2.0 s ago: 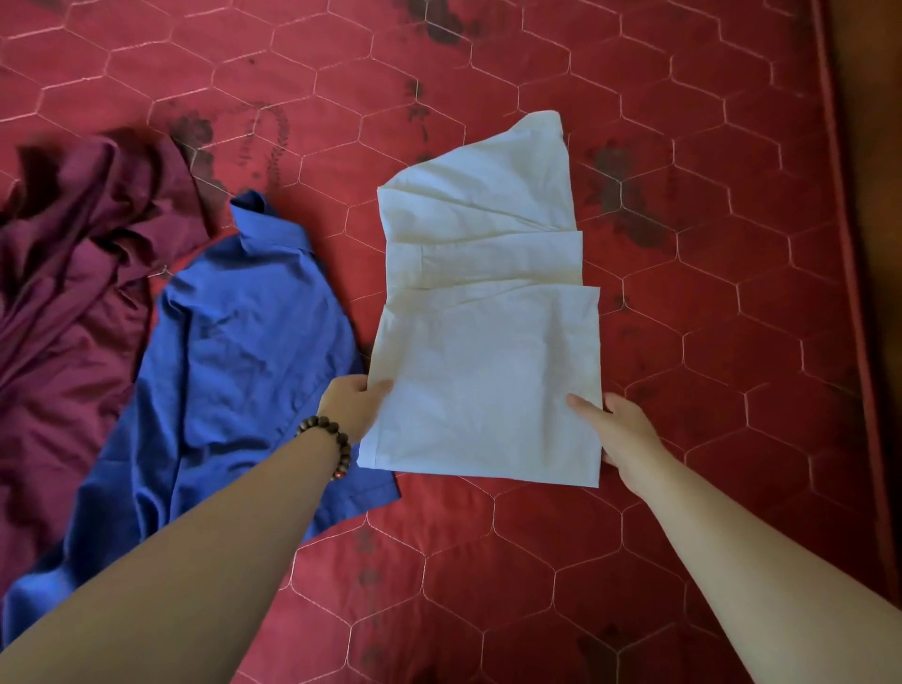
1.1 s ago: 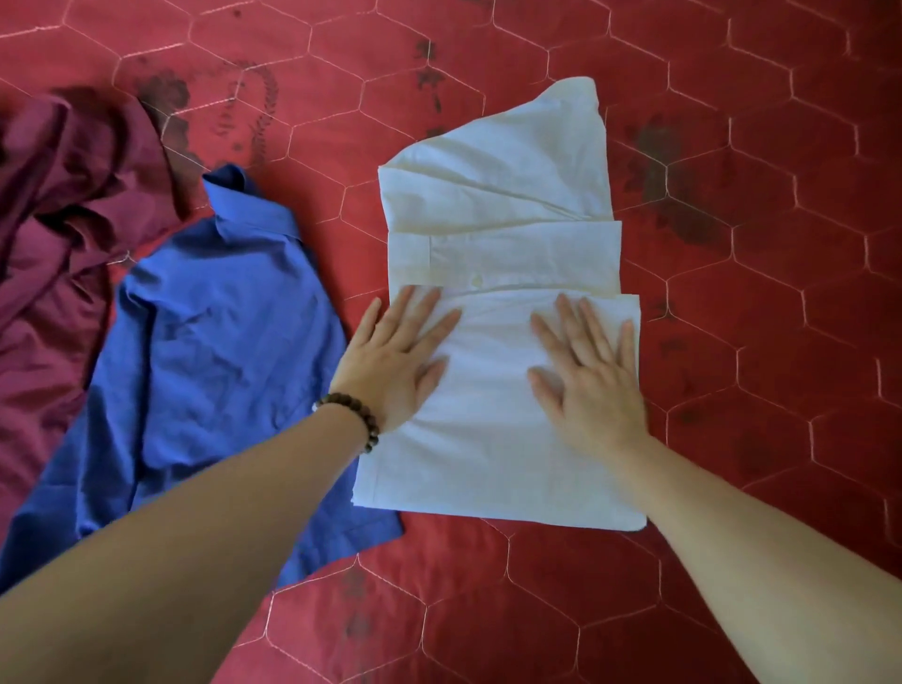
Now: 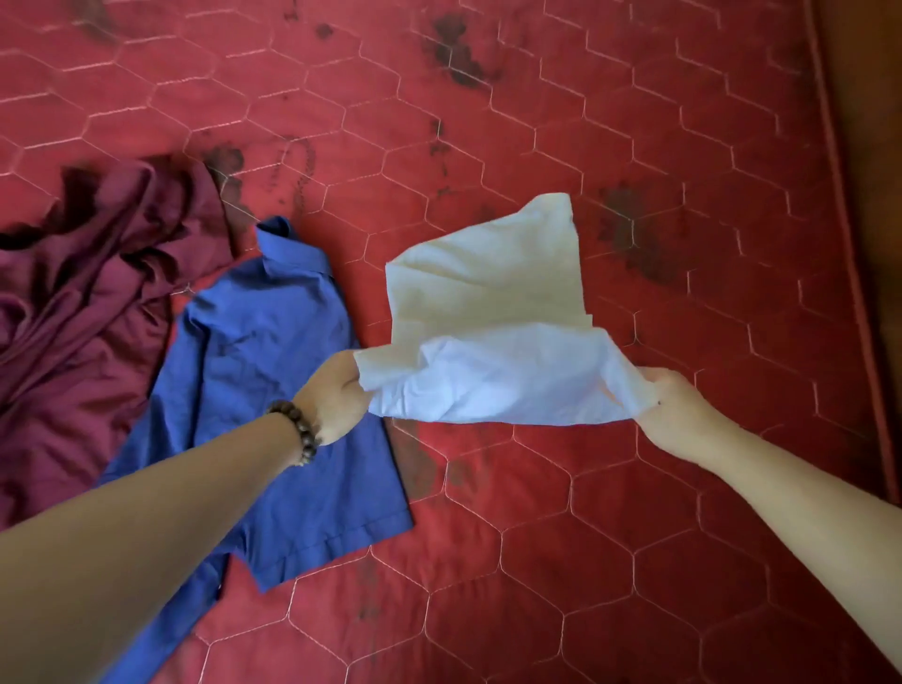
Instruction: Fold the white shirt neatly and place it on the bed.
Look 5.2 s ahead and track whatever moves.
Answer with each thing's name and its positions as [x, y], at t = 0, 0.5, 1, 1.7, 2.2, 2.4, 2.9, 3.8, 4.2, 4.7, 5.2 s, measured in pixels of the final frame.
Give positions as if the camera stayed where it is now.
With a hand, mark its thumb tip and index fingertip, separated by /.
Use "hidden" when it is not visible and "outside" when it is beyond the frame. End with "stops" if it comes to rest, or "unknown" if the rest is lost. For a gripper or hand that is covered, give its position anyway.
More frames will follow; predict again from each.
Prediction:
white shirt: [493, 331] [486, 309] [492, 290] [493, 287] [486, 288] [500, 295] [498, 293] [490, 299] stops
left hand: [398, 372]/[423, 370] [403, 293]/[403, 308] [403, 268]/[405, 286] [419, 337]/[415, 341] [402, 321]/[392, 336] [360, 341]/[378, 361] [401, 325]/[396, 345] [480, 319]/[470, 274] [481, 279]/[484, 241] [476, 266]/[453, 224] [541, 373]/[565, 323]
right hand: [603, 382]/[614, 414] [580, 316]/[584, 334] [588, 279]/[593, 302] [585, 337]/[589, 346] [577, 334]/[580, 338] [587, 345]/[589, 356] [578, 331]/[581, 356] [499, 306]/[508, 265] [499, 263]/[502, 228] [508, 259]/[524, 219] [594, 300]/[541, 259]

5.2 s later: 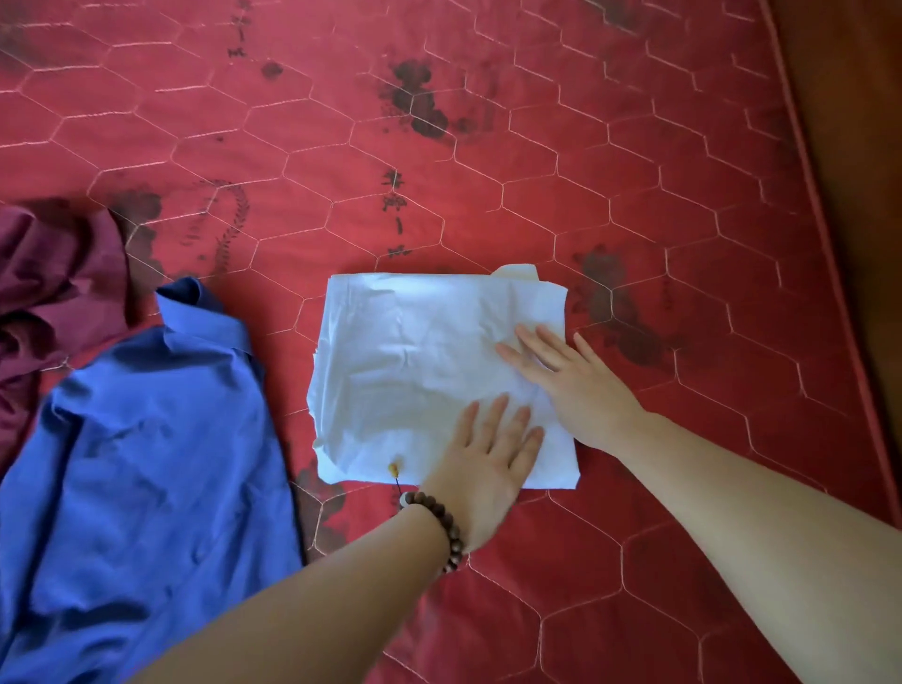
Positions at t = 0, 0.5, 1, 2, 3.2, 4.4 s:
white shirt: [443, 378] [400, 431] [358, 427] [422, 482] [451, 444] [444, 442]
left hand: [505, 475]/[534, 415] [338, 520]/[433, 509] [371, 575]/[372, 496] [243, 370]/[253, 372] [378, 354]/[361, 311] [425, 572]/[424, 479]
right hand: [568, 382]/[505, 336] [523, 497]/[479, 438] [489, 490]/[439, 459] [550, 348]/[559, 347] [519, 342]/[539, 341] [452, 530]/[448, 467]

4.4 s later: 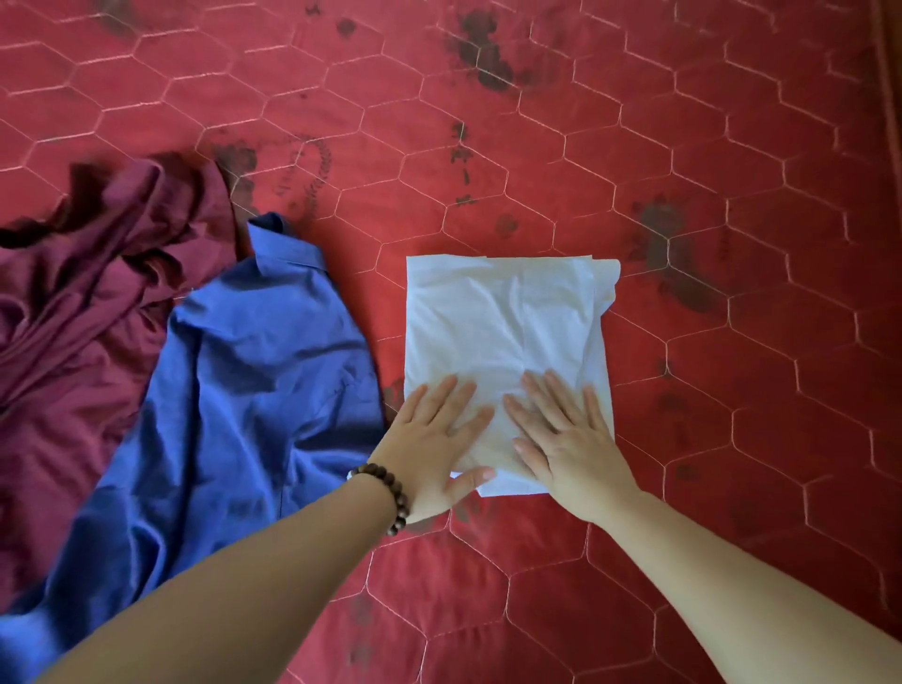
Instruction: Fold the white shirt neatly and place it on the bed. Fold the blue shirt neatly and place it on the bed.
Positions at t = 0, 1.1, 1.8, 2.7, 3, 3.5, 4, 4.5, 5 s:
white shirt: [507, 369] [562, 387] [784, 438] [776, 419] stops
blue shirt: [240, 416] [240, 416] [240, 416] [240, 416] [240, 416] [240, 416] [330, 459] [285, 479] [51, 521]
left hand: [492, 470]/[489, 400] [505, 343]/[489, 292] [722, 447]/[705, 372] [753, 460]/[727, 385] [626, 438]/[585, 374] [254, 380]/[221, 326] [237, 356]/[211, 301] [171, 308]/[178, 302] unknown
right hand: [514, 440]/[509, 392] [643, 386]/[693, 359] [895, 433]/[889, 384] [819, 434]/[847, 395] [696, 450]/[697, 411] [354, 408]/[368, 369] [315, 331]/[326, 326] [147, 375]/[143, 347] unknown

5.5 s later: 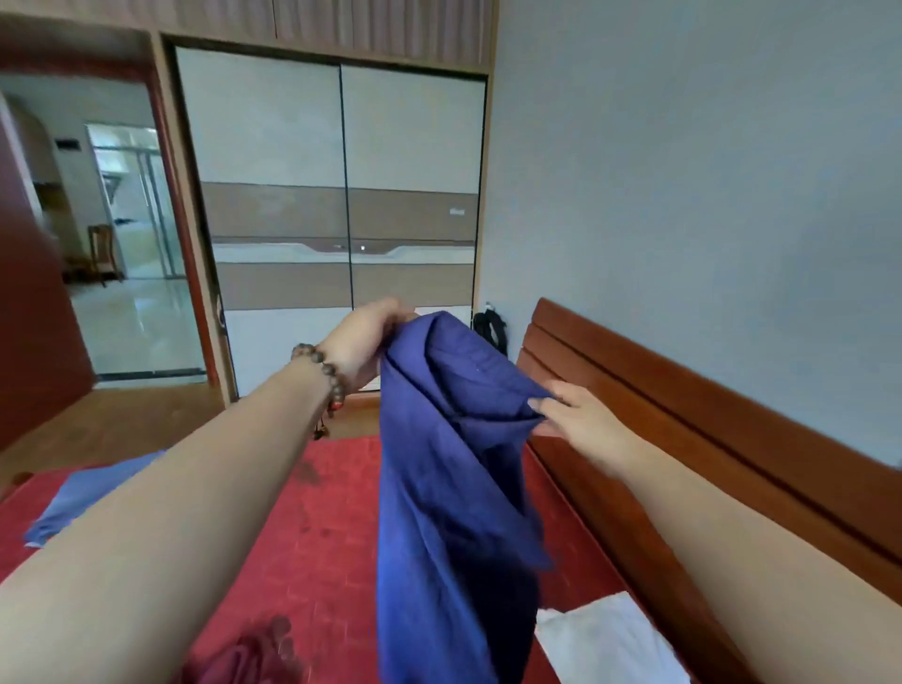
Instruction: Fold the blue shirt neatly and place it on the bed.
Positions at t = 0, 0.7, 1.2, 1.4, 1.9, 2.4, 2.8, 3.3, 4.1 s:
blue shirt: [451, 522] [444, 482] [422, 484] [416, 484] [419, 517] [412, 556] [407, 574] [423, 586] [430, 547]
left hand: [413, 323]/[419, 326] [371, 288]/[363, 292] [303, 291]/[303, 297] [298, 290]/[303, 303] [339, 319]/[351, 325] [393, 322]/[400, 339] [388, 343]/[390, 349] [398, 341]/[371, 338] [403, 405]/[374, 427]
right hand: [530, 402]/[526, 409] [525, 290]/[516, 282] [484, 283]/[485, 294] [483, 289]/[492, 305] [491, 305]/[483, 308] [408, 340]/[423, 342] [415, 331]/[402, 342] [407, 342]/[423, 331] [424, 322]/[440, 311]

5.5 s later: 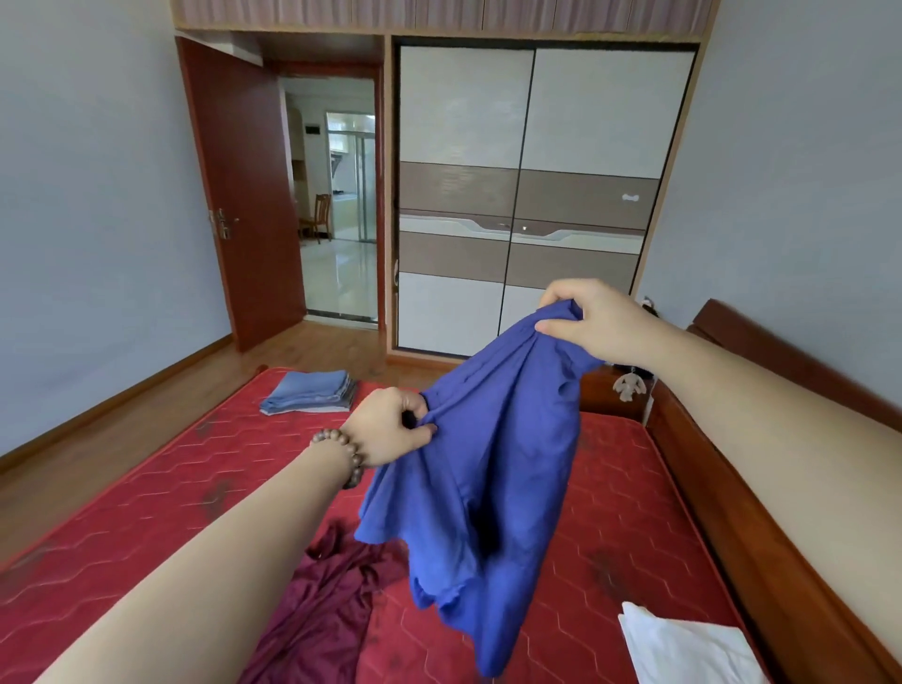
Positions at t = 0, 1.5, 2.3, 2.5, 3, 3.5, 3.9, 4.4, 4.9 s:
blue shirt: [493, 479] outside outside outside outside outside stops
left hand: [428, 428]/[411, 435] [364, 618]/[364, 610] [385, 577]/[383, 578] [386, 585]/[379, 576] [425, 577]/[413, 576] [436, 586]/[434, 574] [432, 601]/[426, 578] outside/[426, 672] outside
right hand: [539, 323]/[542, 322] [525, 570]/[527, 559] [490, 543]/[492, 532] [482, 550]/[491, 533] [477, 562]/[493, 558] [465, 573]/[469, 557] [453, 598]/[459, 578] outside/[458, 670] outside

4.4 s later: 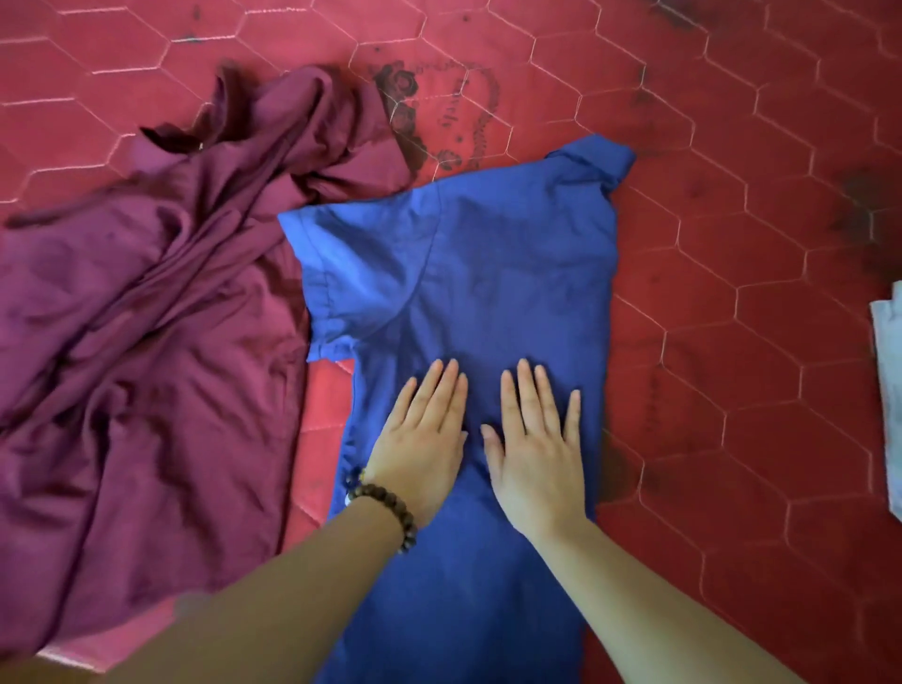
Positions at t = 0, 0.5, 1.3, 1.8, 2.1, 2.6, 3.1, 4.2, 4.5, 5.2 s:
blue shirt: [479, 395] [479, 395] [479, 395] [479, 395] [479, 395] [494, 393] [495, 416] [488, 397] [480, 388] [483, 391]
left hand: [454, 430]/[451, 381] [422, 588]/[422, 518] [364, 590]/[353, 518] [354, 340]/[298, 298] [375, 328]/[323, 282] [382, 327]/[297, 272] [369, 372]/[380, 339] [368, 381]/[403, 323] [383, 371]/[412, 308] [449, 392]/[449, 326]
right hand: [493, 425]/[514, 380] [468, 594]/[496, 533] [451, 619]/[481, 554] [420, 342]/[419, 285] [372, 261]/[349, 201] [360, 241]/[351, 217] [507, 280]/[472, 267] [418, 192]/[432, 212] [429, 224]/[474, 237] [415, 303]/[397, 269]

